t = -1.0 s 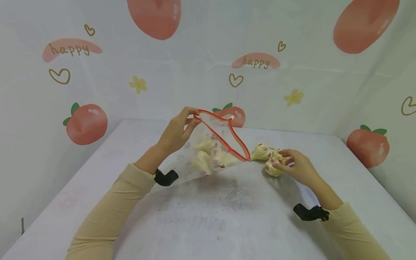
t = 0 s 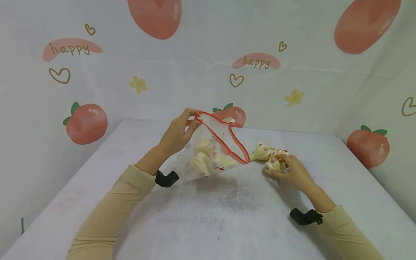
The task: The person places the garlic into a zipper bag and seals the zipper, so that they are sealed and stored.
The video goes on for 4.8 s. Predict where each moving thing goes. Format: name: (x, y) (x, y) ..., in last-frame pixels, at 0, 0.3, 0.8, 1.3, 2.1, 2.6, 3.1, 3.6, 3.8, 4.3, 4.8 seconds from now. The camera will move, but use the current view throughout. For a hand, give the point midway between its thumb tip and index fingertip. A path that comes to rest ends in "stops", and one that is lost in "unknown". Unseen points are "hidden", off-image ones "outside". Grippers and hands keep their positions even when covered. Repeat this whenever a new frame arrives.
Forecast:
garlic bulb: (274, 167) (273, 167) (272, 167) (275, 163) (277, 153) (274, 149) (271, 147) (266, 146) (265, 146) (259, 148) (254, 150)
left hand: (198, 120) (200, 122) (202, 124) stops
right hand: (273, 166) (271, 168) (271, 167) (273, 164) (276, 153) (273, 148) (268, 146) (265, 147) (264, 147) (260, 149) (255, 152)

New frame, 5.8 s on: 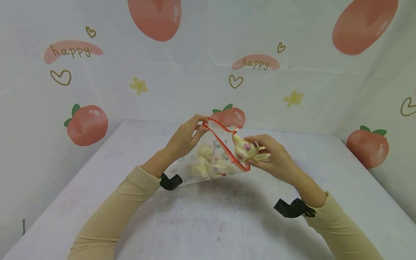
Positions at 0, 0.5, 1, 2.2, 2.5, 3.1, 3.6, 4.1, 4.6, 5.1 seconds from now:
garlic bulb: (245, 150) (240, 150) (236, 148) (233, 148) (230, 149) (210, 151) (213, 150) (212, 150) (213, 151) (214, 154)
right hand: (245, 154) (239, 152) (236, 153) (231, 149) (230, 149) (225, 152) (238, 150) (251, 148) (266, 145) (276, 146)

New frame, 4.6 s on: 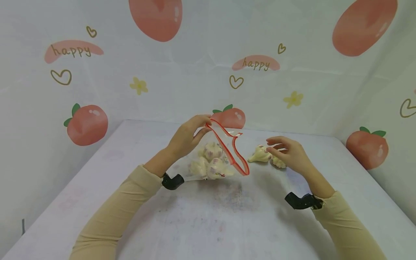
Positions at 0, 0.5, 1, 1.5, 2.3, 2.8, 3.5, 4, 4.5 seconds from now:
garlic bulb: (279, 161) (279, 161) (279, 161) (279, 161) (281, 158) (281, 158) (286, 153) (284, 149) (279, 148)
left hand: (209, 128) (212, 133) stops
right hand: (266, 146) (276, 146) (280, 149) (280, 152) (276, 156) (278, 157) (283, 150) (281, 146) (276, 144)

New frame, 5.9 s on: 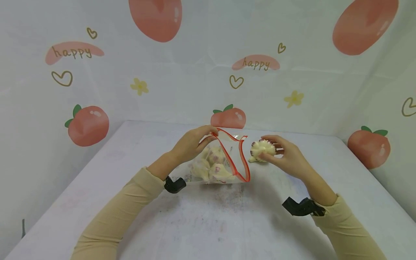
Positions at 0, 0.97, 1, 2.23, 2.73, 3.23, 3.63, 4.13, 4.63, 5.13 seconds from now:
garlic bulb: (263, 149) (254, 154) (254, 154) (241, 154) (239, 152) (237, 151) (236, 151) (232, 153) (230, 153) (224, 153)
right hand: (260, 148) (250, 153) (250, 153) (237, 154) (235, 151) (233, 150) (231, 150) (229, 152) (224, 151) (224, 151)

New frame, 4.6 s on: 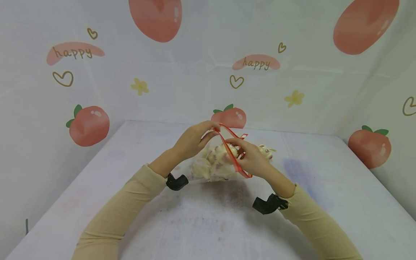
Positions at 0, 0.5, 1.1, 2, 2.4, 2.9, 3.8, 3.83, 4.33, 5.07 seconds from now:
clear zipper bag with red seal: (218, 157) (219, 157) (216, 156) (212, 147) (211, 141) (211, 146) (216, 155) stops
garlic bulb: (230, 153) (224, 152) (211, 154) (208, 147) (203, 141) (203, 146) hidden hidden hidden hidden
left hand: (217, 133) (218, 131) (214, 130) (200, 115) (192, 106) (201, 115) (212, 131) (212, 132) (213, 134) (213, 135)
right hand: (224, 151) (224, 150) (225, 153) (260, 142) (267, 143) (267, 146) (264, 151) (264, 151) (262, 152) (260, 153)

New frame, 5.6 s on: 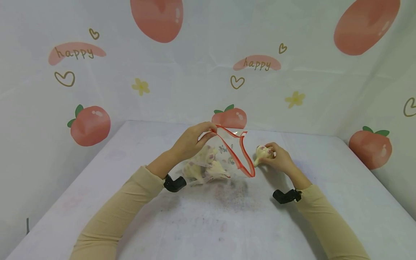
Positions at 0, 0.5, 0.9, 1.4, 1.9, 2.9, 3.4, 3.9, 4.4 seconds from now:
garlic bulb: (263, 154) (267, 148) (269, 144) (267, 141) (264, 140) (256, 142) (251, 144) (246, 147) (242, 149)
right hand: (262, 154) (266, 148) (268, 144) (266, 141) (263, 140) (256, 143) (250, 147) (244, 150) (240, 150)

